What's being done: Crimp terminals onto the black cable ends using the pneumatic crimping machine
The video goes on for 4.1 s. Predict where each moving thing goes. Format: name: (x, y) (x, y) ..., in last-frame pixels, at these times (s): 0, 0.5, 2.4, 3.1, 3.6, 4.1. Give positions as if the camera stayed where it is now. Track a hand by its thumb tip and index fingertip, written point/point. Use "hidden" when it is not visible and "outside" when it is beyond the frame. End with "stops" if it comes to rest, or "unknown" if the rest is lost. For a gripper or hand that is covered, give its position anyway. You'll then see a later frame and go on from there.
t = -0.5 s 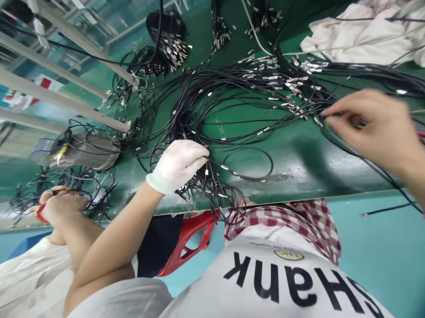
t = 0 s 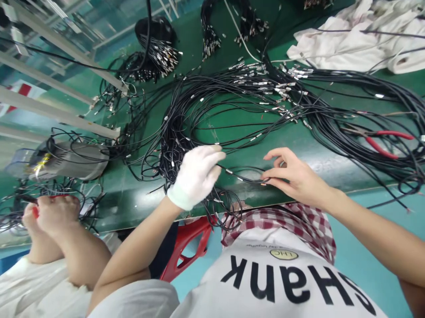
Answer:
red-handled pliers: (375, 138) (375, 138) (375, 138) (375, 138) (377, 134) (381, 160)
black cable: (246, 179) (255, 181) (276, 161) (295, 180) (274, 179) (275, 181)
left hand: (219, 166)/(226, 158) (245, 181)/(247, 179) unknown
right hand: (270, 179)/(263, 180) (275, 192)/(267, 190) (374, 158)/(371, 156) (336, 178)/(332, 173) (388, 149)/(392, 124) (395, 166)/(373, 155)

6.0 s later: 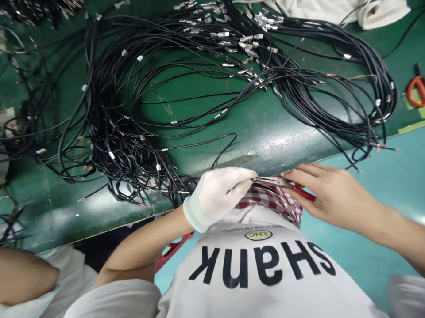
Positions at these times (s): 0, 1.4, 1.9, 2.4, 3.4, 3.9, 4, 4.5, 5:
red-handled pliers: (291, 185) (301, 228) (310, 212) (319, 197) (299, 178) (299, 180) (301, 180) (313, 174) (348, 123)
black cable: (252, 179) (255, 223) (250, 219) (230, 174) (267, 167) (264, 171) (264, 171) (249, 161) (245, 137)
left hand: (247, 179)/(254, 178) (251, 219)/(252, 230) (236, 215)/(238, 225) (188, 166)/(187, 165) (265, 167)/(263, 167) (264, 171)/(260, 172) (261, 172)/(257, 174) (220, 160)/(219, 165) (205, 141)/(206, 152)
right hand: (290, 189)/(284, 182) (300, 236)/(310, 241) unknown

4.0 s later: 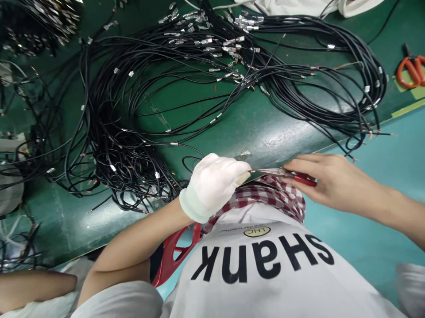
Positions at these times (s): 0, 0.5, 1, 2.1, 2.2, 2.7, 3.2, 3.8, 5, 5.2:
red-handled pliers: (292, 175) (304, 168) (331, 115) (337, 101) stops
black cable: (251, 170) (238, 162) (232, 139) (258, 82) (246, 81) (260, 68) hidden hidden hidden hidden
black cable: hidden hidden hidden hidden hidden hidden (201, 193) (220, 162) (200, 186) (193, 181)
left hand: (247, 171)/(246, 173) (210, 163)/(210, 169) (193, 147)/(196, 157) (196, 140)/(199, 151) (179, 118)/(182, 120) (203, 118)/(197, 102) (189, 196)/(194, 192) (205, 156)/(208, 156) (182, 186)/(189, 189) (175, 174)/(183, 173)
right hand: (288, 181)/(284, 177) (304, 176)/(300, 171) (327, 127)/(332, 111) (350, 38)/(338, 46) (344, 25)/(336, 31) (355, 23)/(350, 5) (284, 145)/(275, 144) (239, 191)/(228, 164) (219, 198)/(210, 173) (212, 218)/(204, 211)

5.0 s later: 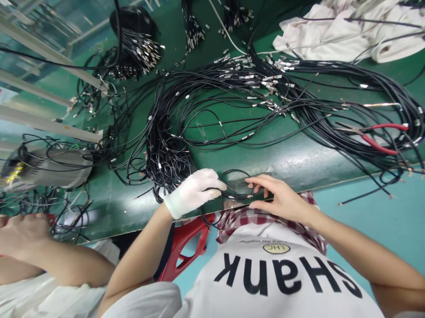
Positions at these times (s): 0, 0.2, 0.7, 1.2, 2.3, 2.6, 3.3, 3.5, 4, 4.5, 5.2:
black cable: (236, 193) (232, 186) (251, 178) (256, 179) (245, 165) (250, 186) (249, 177) (251, 164) (284, 171) (325, 125) (275, 162)
black cable: hidden hidden hidden hidden hidden hidden hidden hidden hidden (301, 158) (302, 132)
left hand: (221, 190)/(225, 194) (221, 179)/(226, 179) (238, 178)/(241, 179) (246, 184)/(250, 177) (237, 177)/(240, 174) (259, 182)/(263, 180) (243, 174)/(245, 167) (210, 169)/(208, 165) (272, 169)/(281, 150) (301, 157)/(302, 159) (303, 133)/(303, 136)
right hand: (252, 205)/(246, 182) (243, 223)/(236, 216) (265, 179)/(266, 178) (266, 176)/(267, 180) (266, 171)/(261, 169) (256, 194)/(256, 182) (308, 175)/(302, 173) (329, 163)/(326, 162) (311, 177)/(306, 167) (399, 134)/(397, 116) (410, 128)/(401, 108)

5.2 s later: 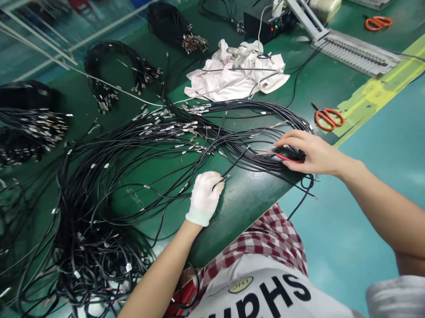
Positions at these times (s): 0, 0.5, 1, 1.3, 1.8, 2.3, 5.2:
red-handled pliers: (279, 155) (270, 214) (262, 242) (263, 245) (263, 242) (262, 242) (281, 266)
black cable: (221, 180) (216, 226) (209, 267) (210, 265) (212, 263) (211, 265) (205, 283)
left hand: (221, 182)/(224, 182) (215, 232)/(224, 222) (205, 272)/(212, 280) (204, 270)/(213, 264) (206, 269)/(211, 261) (205, 269)/(210, 263) (169, 285)/(171, 290)
right hand: (287, 162)/(274, 147) (264, 243)/(252, 238) (245, 266)/(241, 255) (245, 269)/(239, 257) (247, 264)/(243, 252) (244, 263)/(242, 249) (266, 294)/(277, 288)

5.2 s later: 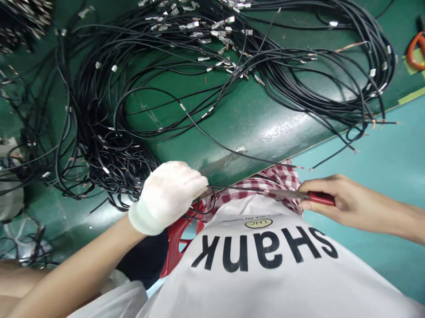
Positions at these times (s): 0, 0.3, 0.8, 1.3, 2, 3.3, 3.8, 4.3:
red-handled pliers: (304, 196) (298, 182) (301, 182) (296, 182) (295, 184) (313, 190) (316, 182) (345, 89)
black cable: (236, 188) (242, 170) (259, 174) (258, 177) (257, 180) (246, 182) (264, 175) (259, 169)
left hand: (198, 182)/(198, 189) (215, 162)/(218, 157) (255, 175)/(255, 176) (254, 179)/(253, 179) (252, 180)/(253, 183) (217, 182)/(220, 184) (263, 177)/(264, 177) (255, 170)/(262, 173)
right hand: (304, 204)/(310, 205) (294, 192)/(299, 194) (296, 187)/(294, 178) (293, 188)/(300, 182) (294, 186)/(298, 182) (308, 200)/(306, 194) (312, 197)/(311, 187) (340, 100)/(345, 88)

